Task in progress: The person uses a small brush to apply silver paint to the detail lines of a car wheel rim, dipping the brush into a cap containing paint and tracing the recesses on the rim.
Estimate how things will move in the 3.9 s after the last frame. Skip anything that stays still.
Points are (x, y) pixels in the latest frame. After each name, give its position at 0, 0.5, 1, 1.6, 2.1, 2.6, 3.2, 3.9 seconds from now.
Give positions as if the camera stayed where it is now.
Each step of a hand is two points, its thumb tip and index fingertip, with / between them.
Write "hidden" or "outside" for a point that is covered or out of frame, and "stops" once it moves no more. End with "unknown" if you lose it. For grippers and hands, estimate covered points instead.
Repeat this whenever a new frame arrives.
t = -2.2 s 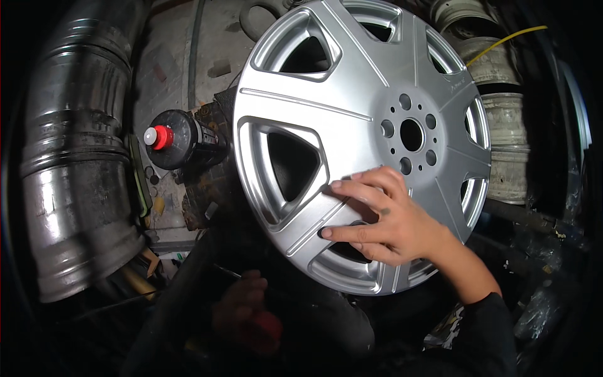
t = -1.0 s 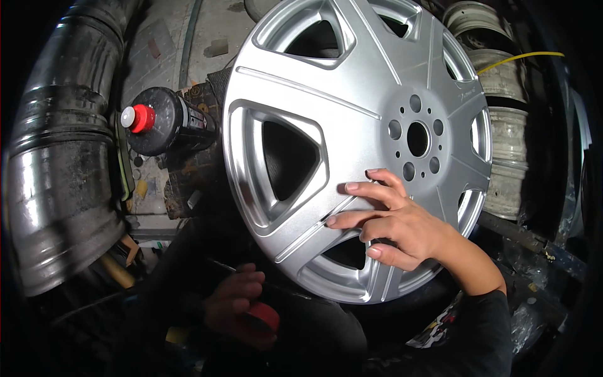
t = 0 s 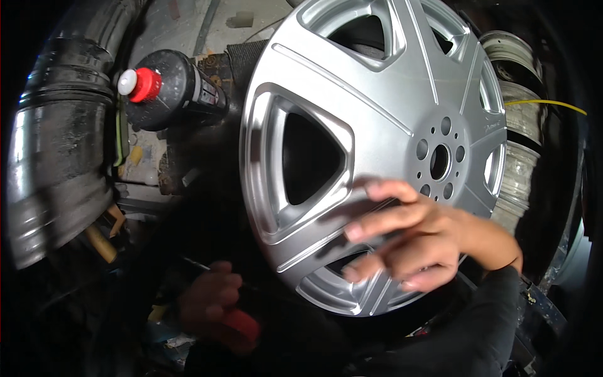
red paint cap: (237, 330) (230, 315) (235, 312) (235, 312) (224, 304) (185, 280) (177, 228) (198, 235)
thin black paintbrush: (201, 266) (202, 254) (205, 250) (205, 251) (200, 246) (175, 229) (176, 215) (178, 201)
left hand: (263, 347)/(211, 310) (258, 341)/(203, 294) (260, 336)/(211, 289) (257, 340)/(210, 291) (250, 329)/(199, 279) (196, 317)/(155, 234) (190, 245)/(154, 186) (193, 256)/(173, 207)
right hand: (401, 270)/(401, 267) (375, 292)/(382, 290) (367, 272)/(368, 277) (371, 280)/(374, 286) (411, 256)/(422, 263) (418, 218)/(413, 213) (407, 210)/(407, 205) (406, 249)/(414, 217)

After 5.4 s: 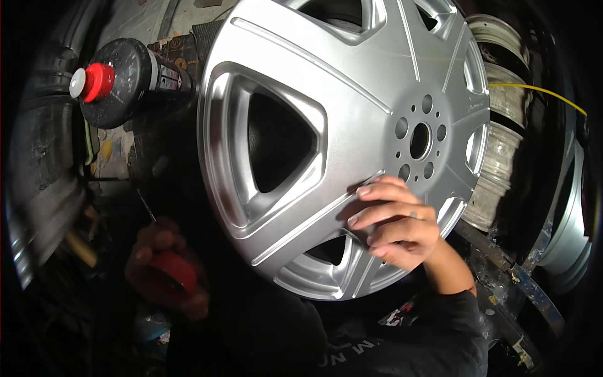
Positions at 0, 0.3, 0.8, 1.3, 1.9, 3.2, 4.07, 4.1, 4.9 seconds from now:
left hand: (206, 302)/(131, 254) (197, 310)/(142, 244) (208, 320)/(152, 245) (180, 302)/(138, 243) (183, 308)/(141, 238) (206, 308)/(151, 243) (180, 307)/(149, 234) (179, 305)/(148, 232) (197, 316)/(148, 242)
right hand: (370, 255)/(373, 244) (340, 252)/(356, 251) (356, 225)/(374, 228) (378, 272)/(388, 265) (358, 256)/(365, 254) (316, 228)/(343, 207) (331, 220)/(341, 190) (329, 221)/(340, 190) (326, 222)/(344, 214)

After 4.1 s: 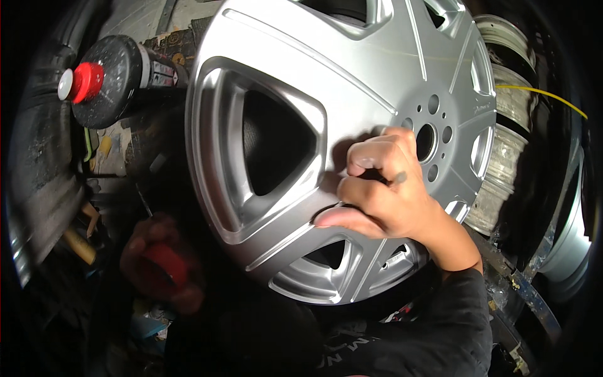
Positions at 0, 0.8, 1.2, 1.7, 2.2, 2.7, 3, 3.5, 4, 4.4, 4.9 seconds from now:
red paint cap: (163, 268) (166, 270) (167, 268) (158, 267) (142, 315) (282, 376) (224, 317) (214, 287) (216, 285) (214, 290) (210, 291)
thin black paintbrush: (146, 205) (147, 206) (148, 206) (144, 205) (121, 254) (372, 327) (402, 239) (376, 255) (375, 250) stops
left hand: (173, 308)/(142, 233) (191, 319)/(141, 245) (193, 300)/(130, 239) (166, 308)/(129, 243) (167, 367)/(97, 266) outside/(255, 362) (254, 322)/(217, 295) (245, 317)/(187, 262) (246, 317)/(189, 263) (250, 320)/(181, 259) (249, 319)/(175, 258)
right hand: (328, 225)/(340, 194) (325, 227)/(343, 220) (342, 227)/(374, 212) (363, 231)/(364, 229) (300, 334)/(283, 339) (345, 323)/(334, 315) (396, 246)/(389, 230) (356, 253)/(351, 241) (353, 240)/(348, 237) (355, 238)/(349, 234) (357, 237)/(352, 233)

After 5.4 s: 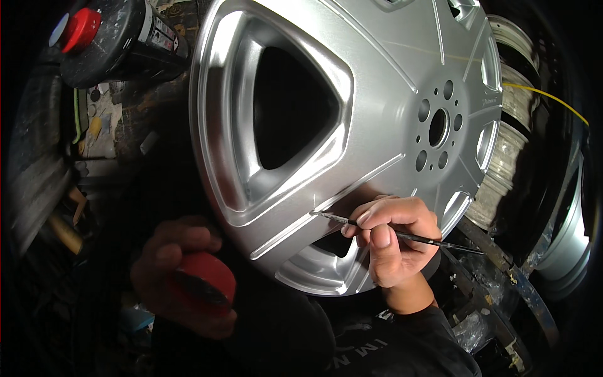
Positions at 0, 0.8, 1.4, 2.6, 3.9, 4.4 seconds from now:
red paint cap: (203, 284) (199, 285) (195, 286) (182, 276) (185, 277) (190, 274)
thin black paintbrush: (398, 234) (399, 231) (409, 224) (408, 240) (408, 239) (431, 243)
left hand: (238, 336)/(164, 246) (225, 343)/(158, 247) (238, 320)/(153, 250) (207, 324)/(154, 235) (205, 344)/(155, 235) (226, 305)/(150, 238)
right hand: (376, 231)/(370, 217) (378, 226)/(370, 217) (394, 215)/(385, 211) (388, 235)/(367, 231) (379, 228)/(366, 230) (396, 244)/(355, 226)

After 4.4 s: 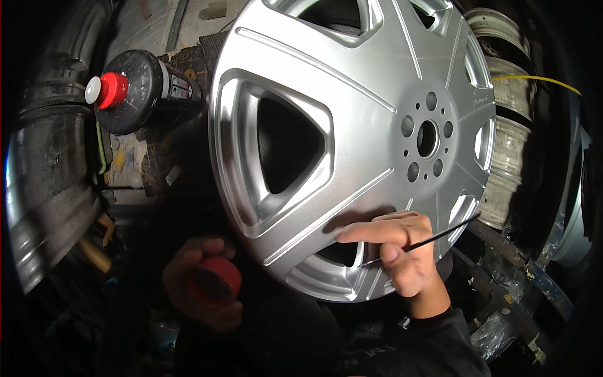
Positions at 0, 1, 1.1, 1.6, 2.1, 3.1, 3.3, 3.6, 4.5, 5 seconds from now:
red paint cap: (216, 280) outside outside (219, 358) (217, 346) (210, 346) (208, 344) (208, 346) (194, 340) (189, 351)
thin black paintbrush: (419, 244) hidden hidden (321, 344) (363, 342) outside outside outside outside (434, 234)
left hand: (246, 308)/(183, 250) outside/(205, 370) outside outside/(181, 319) (231, 366)/(182, 317) (225, 367)/(176, 320) (222, 364)/(176, 320) (220, 366)/(178, 321) (202, 366)/(163, 305) outside/(157, 316)
right hand: (385, 247)/(351, 235) (321, 351)/(307, 339) (344, 342)/(325, 337) (331, 352)/(324, 348) (343, 350)/(335, 352) (329, 376)/(319, 376) (326, 370)/(315, 370) outside (324, 375)/(308, 376) (405, 256)/(393, 241)

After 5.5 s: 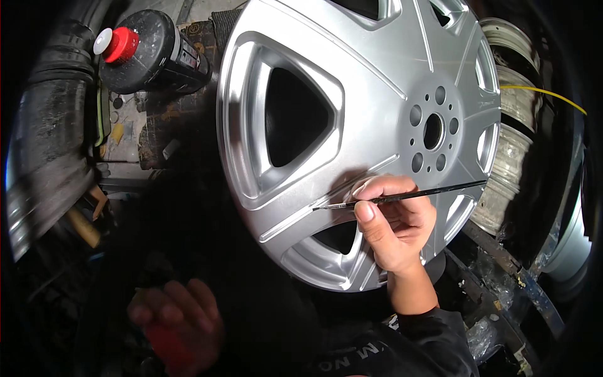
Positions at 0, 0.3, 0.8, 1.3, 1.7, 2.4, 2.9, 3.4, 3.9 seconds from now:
red paint cap: (170, 347) (167, 345) (163, 344) (162, 342) (159, 341) (157, 340) (157, 339) (152, 330) (168, 243)
thin black paintbrush: (400, 196) (397, 197) (398, 202) (395, 208) (404, 201) (406, 199) (405, 201) (417, 183) (481, 244)
left hand: (170, 375)/(137, 306) (179, 376)/(137, 307) (168, 369)/(136, 303) (160, 359)/(136, 303) (144, 345)/(134, 301) (143, 345)/(133, 299) (144, 345)/(131, 297) (142, 347)/(120, 284) (185, 264)/(131, 209)
right hand: (355, 205)/(360, 193) (350, 211)/(358, 196) (351, 207)/(358, 194) (349, 209)/(356, 198) (360, 205)/(369, 193) (364, 203)/(371, 190) (360, 204)/(367, 191) (394, 187)/(399, 173) (491, 217)/(495, 203)

